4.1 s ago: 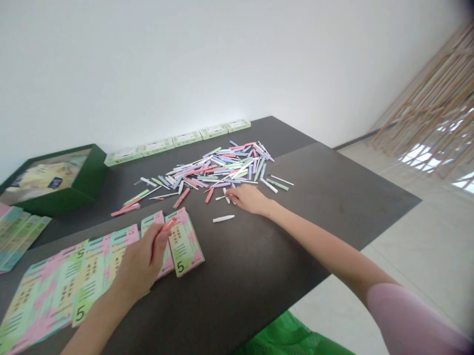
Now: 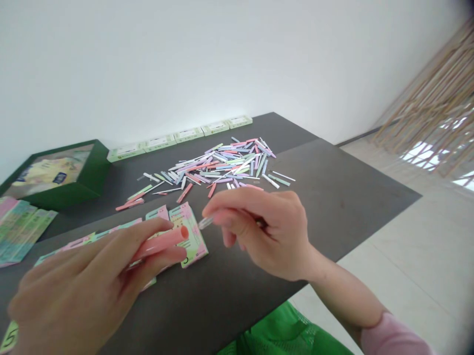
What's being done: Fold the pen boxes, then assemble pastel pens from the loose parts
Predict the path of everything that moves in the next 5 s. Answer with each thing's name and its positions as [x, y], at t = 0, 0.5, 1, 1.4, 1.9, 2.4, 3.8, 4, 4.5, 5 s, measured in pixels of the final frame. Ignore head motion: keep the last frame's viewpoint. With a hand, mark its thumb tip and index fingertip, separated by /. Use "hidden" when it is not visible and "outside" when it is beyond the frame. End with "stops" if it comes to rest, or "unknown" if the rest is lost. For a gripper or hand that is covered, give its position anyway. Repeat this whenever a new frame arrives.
pink pen barrel: hidden hidden [166, 234] [141, 211] [106, 150] hidden [87, 176] [100, 170] [127, 166] [148, 176]
right hand: [219, 213]/[209, 222] [203, 243]/[185, 232] [171, 223]/[188, 232] [109, 163]/[158, 189] unknown

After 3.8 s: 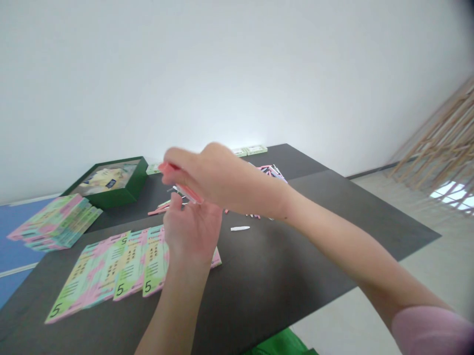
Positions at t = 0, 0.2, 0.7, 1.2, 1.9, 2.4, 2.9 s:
pink pen barrel: [180, 183] [186, 181] [200, 180] [201, 187] [211, 198] hidden hidden
left hand: [173, 186]/[195, 160] [174, 186]/[189, 157] [188, 183]/[202, 168] [211, 199]/[213, 197] [212, 209]/[209, 210] unknown
right hand: [164, 171]/[171, 177] [171, 167]/[180, 182] [186, 154]/[202, 173] [197, 175]/[208, 193] [235, 180]/[220, 182] [215, 200]/[208, 196] [214, 204]/[205, 199]

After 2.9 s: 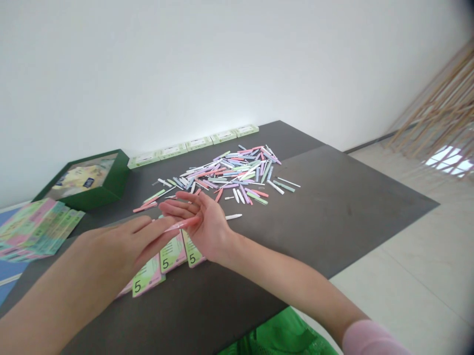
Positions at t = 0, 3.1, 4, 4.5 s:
pink pen barrel: hidden hidden [148, 258] [149, 271]
right hand: [195, 197]/[181, 194] [170, 248]/[158, 259] [195, 246]/[190, 266] [121, 262]/[159, 265]

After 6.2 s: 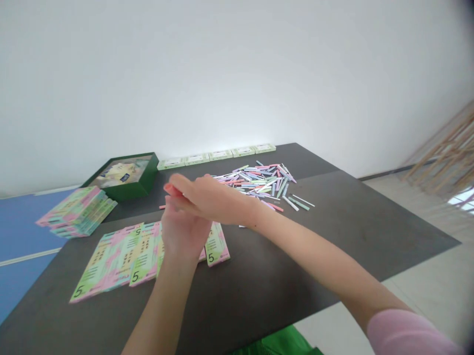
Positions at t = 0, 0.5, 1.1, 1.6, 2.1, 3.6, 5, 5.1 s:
pink pen barrel: [174, 192] [204, 174] [208, 169] [223, 188] [217, 208] [202, 190] [176, 205] [199, 212]
left hand: [171, 191]/[197, 175] [168, 191]/[205, 176] [199, 192]/[206, 179] [172, 223]/[176, 215] [217, 208]/[215, 197] [205, 167]/[202, 179] [195, 210]/[196, 217] [204, 213]/[202, 216]
right hand: [168, 188]/[182, 191] [192, 154]/[207, 171] [204, 148]/[219, 173] [224, 195]/[229, 199] [220, 212]/[223, 213] [231, 192]/[215, 211] [217, 220]/[216, 217] [227, 217]/[227, 218]

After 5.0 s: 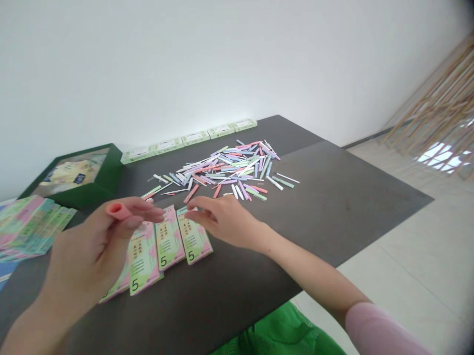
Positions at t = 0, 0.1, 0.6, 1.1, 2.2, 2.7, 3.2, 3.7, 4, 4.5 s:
pink pen barrel: [120, 211] [158, 214] [204, 221] [201, 220] [86, 209] [147, 234] [131, 272] [155, 241] [159, 235] [169, 238]
left hand: [147, 214]/[157, 220] [161, 216]/[166, 217] [179, 220]/[191, 228] [192, 225]/[193, 227] [69, 192]/[106, 215] [137, 274]/[149, 255] unknown
right hand: [182, 220]/[185, 214] [194, 214]/[199, 214] [209, 191]/[186, 194] [209, 186]/[178, 184] [192, 187]/[193, 191] [123, 234]/[177, 245] [116, 277]/[156, 279] [154, 240]/[160, 245] [173, 226]/[182, 231] [157, 239]/[175, 239]

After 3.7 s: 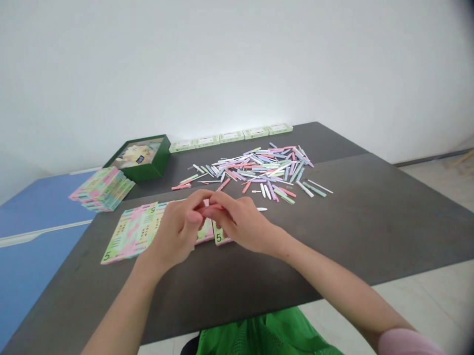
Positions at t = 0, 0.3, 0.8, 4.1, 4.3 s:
pink pen barrel: [207, 209] [207, 207] [213, 212] hidden [190, 197]
left hand: [201, 213]/[220, 209] [187, 207]/[205, 207] [209, 219]/[216, 219] unknown
right hand: [205, 208]/[207, 215] [219, 202]/[222, 209] [208, 208]/[219, 212] [227, 196]/[226, 190] [233, 193]/[231, 189]

